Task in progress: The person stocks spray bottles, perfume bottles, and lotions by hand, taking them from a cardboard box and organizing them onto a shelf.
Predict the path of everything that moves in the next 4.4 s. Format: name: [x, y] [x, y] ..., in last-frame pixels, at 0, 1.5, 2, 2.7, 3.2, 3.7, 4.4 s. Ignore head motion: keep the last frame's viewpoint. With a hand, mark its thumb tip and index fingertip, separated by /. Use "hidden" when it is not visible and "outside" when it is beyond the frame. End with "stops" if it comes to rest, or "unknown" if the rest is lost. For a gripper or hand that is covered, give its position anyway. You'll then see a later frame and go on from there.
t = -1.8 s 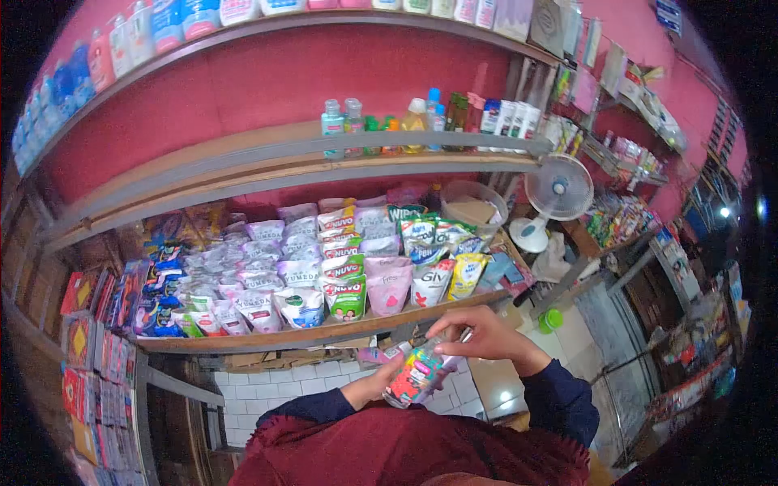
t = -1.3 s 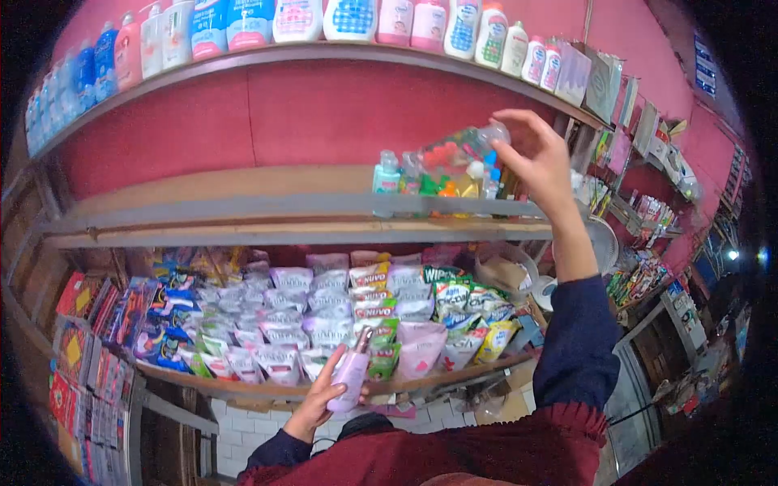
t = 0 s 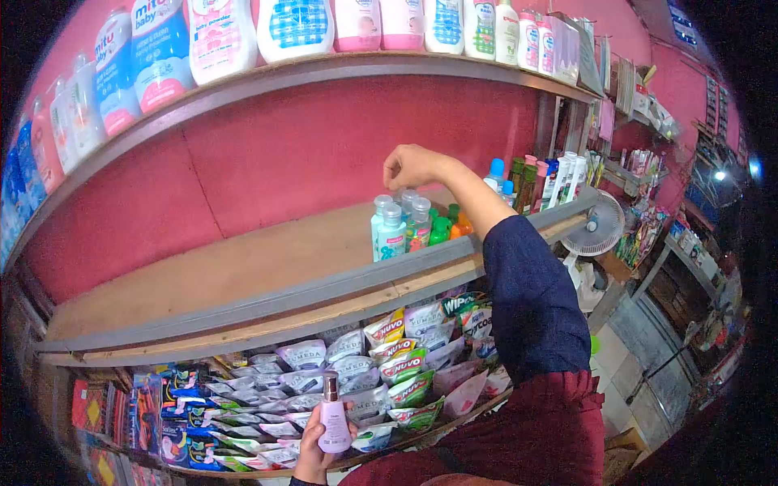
lilac perfume bottle with silver cap: [333, 419] [321, 366] [295, 232] [352, 249] [349, 250] [339, 265] hidden
left hand: [319, 426]/[334, 399] [329, 387]/[303, 345] [298, 398]/[277, 365] [295, 419]/[282, 395] unknown
right hand: [393, 187]/[390, 185] [315, 331]/[308, 316] [324, 182]/[315, 170] [355, 228]/[347, 216] [356, 228]/[340, 212] [418, 255]/[410, 215] outside

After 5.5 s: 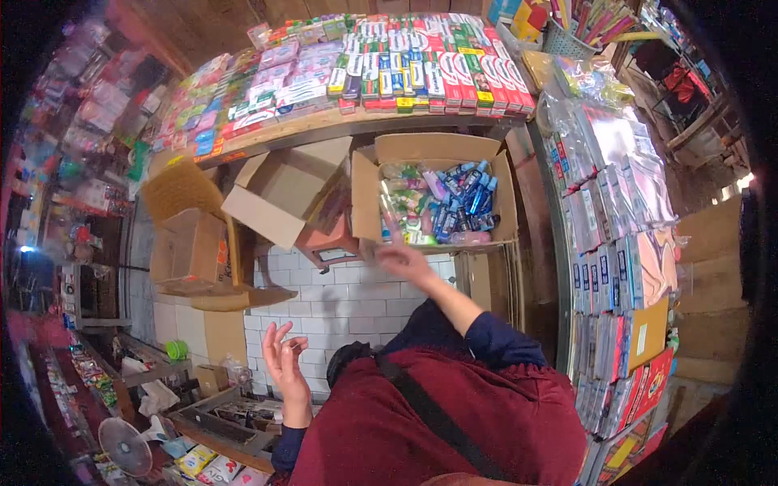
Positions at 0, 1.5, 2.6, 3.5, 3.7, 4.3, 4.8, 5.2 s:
pink-purple perfume bottle with silver cap: [435, 186] [403, 204] [367, 241] [370, 232] [370, 235] [364, 236] [364, 235] [319, 309]
blue spray bottle: hidden hidden [454, 178] [454, 178] [451, 177] [451, 178] [403, 161] [297, 275]
left hand: [286, 346]/[272, 324] [422, 217]/[400, 201] [366, 226]/[371, 235] [370, 220]/[374, 227] [369, 221]/[373, 229] [371, 225]/[372, 230] [369, 223]/[379, 222] [316, 310]/[321, 284]
right hand: [384, 265]/[381, 251] [424, 198]/[412, 193] [462, 207]/[455, 199] [464, 179]/[462, 173] [455, 187]/[455, 176] [452, 195]/[457, 178] [417, 181]/[409, 162] [324, 294]/[303, 279]

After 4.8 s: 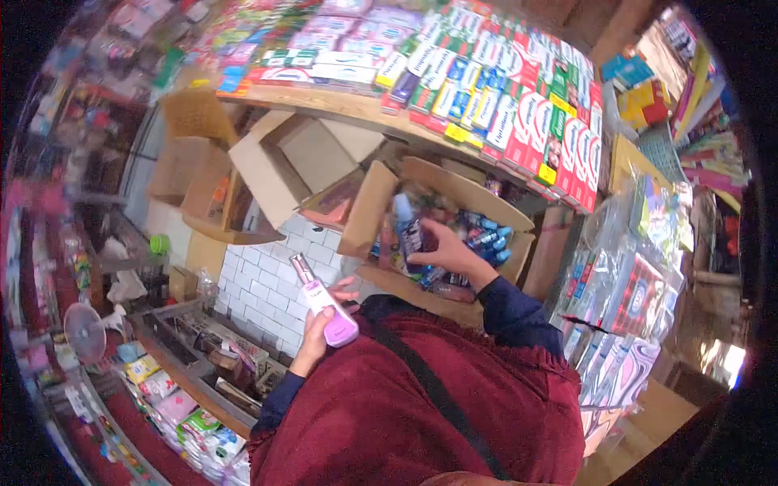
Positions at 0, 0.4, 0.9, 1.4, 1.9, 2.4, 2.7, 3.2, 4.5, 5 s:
pink-purple perfume bottle with silver cap: [325, 305] [266, 345] [197, 398] [165, 426] [110, 465] outside outside stops
blue spray bottle: [408, 228] [254, 317] [179, 389] [171, 425] [167, 450] outside outside outside outside outside
left hand: [328, 309]/[347, 293] [256, 359]/[271, 329] [189, 410]/[193, 392] [166, 428]/[159, 415] [170, 459]/[165, 443] outside/[201, 481] outside outside outside outside
right hand: [411, 260]/[418, 223] [269, 342]/[258, 315] [166, 385]/[149, 370] [145, 436]/[144, 436] [94, 457]/[92, 460] outside outside outside outside outside

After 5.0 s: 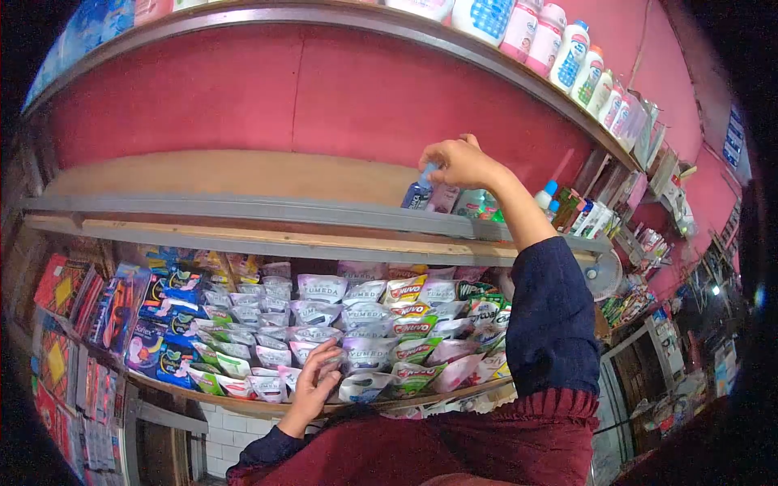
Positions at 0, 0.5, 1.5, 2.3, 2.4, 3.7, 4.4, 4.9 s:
left hand: [339, 374]/[339, 353] [329, 376]/[331, 356] outside/[475, 480] unknown
right hand: [431, 180]/[425, 169] [427, 183]/[422, 164] outside unknown

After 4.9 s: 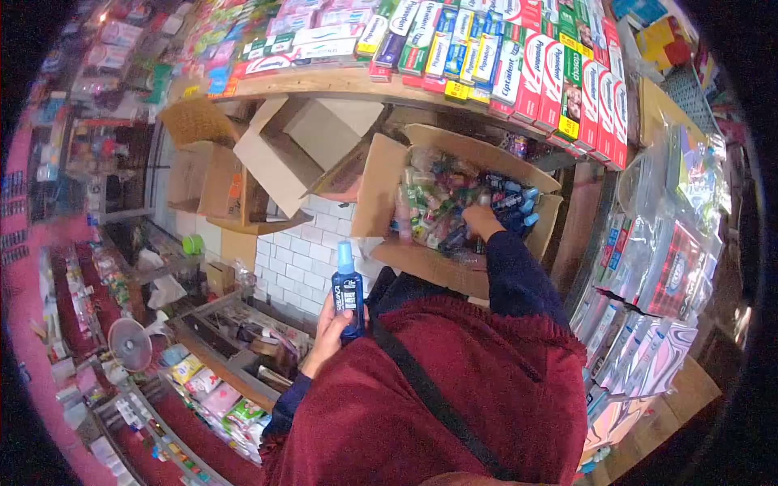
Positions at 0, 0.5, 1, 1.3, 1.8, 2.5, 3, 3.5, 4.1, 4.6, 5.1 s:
blue spray bottle: [348, 294] [300, 325] [239, 418] [249, 452] [248, 467] [273, 473] [285, 483] [286, 482] [285, 484] outside outside
blue spray bottle: hidden [394, 237] [237, 418] [226, 451] [213, 465] outside outside stops
left hand: [350, 310]/[351, 287] [293, 345]/[298, 326] [247, 438]/[236, 425] [247, 461]/[243, 458] [233, 465]/[239, 470] [255, 477]/[263, 477] [268, 485]/outside [270, 485]/outside outside outside outside
right hand: [467, 232]/[468, 221] [408, 242]/[409, 235] [226, 433]/[219, 422] [209, 458]/[205, 456] [195, 470]/[196, 472] outside outside outside outside outside outside

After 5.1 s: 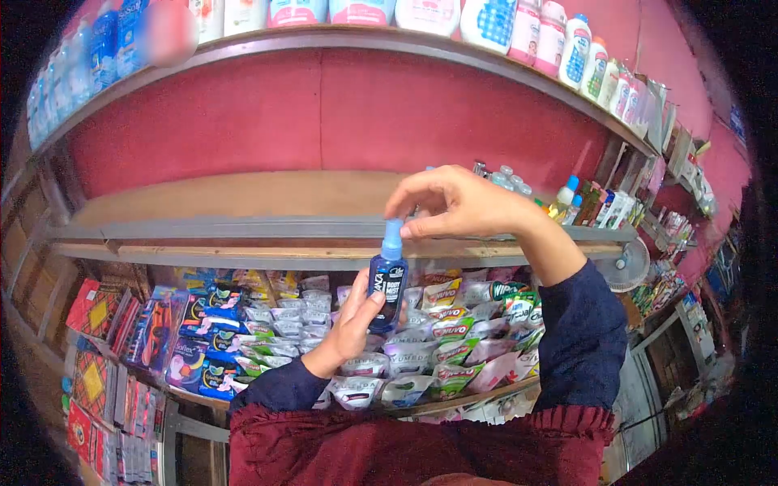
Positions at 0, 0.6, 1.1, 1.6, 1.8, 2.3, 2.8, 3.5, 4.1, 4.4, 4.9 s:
blue spray bottle: [388, 282] [385, 172] [396, 199] [397, 199] [397, 198] [398, 198] [398, 198] hidden hidden hidden hidden
left hand: [382, 291]/[388, 266] [350, 334]/[346, 301] [330, 350]/[330, 327] [331, 354]/[331, 329] [330, 357]/[330, 331] [341, 363]/[343, 338] [411, 389]/[421, 367] outside unknown
right hand: [404, 236]/[391, 219] [412, 140]/[411, 129] [405, 176]/[400, 165] [406, 179]/[399, 165] [408, 180]/[399, 163] [428, 160]/[426, 138] [500, 362]/[503, 347] unknown

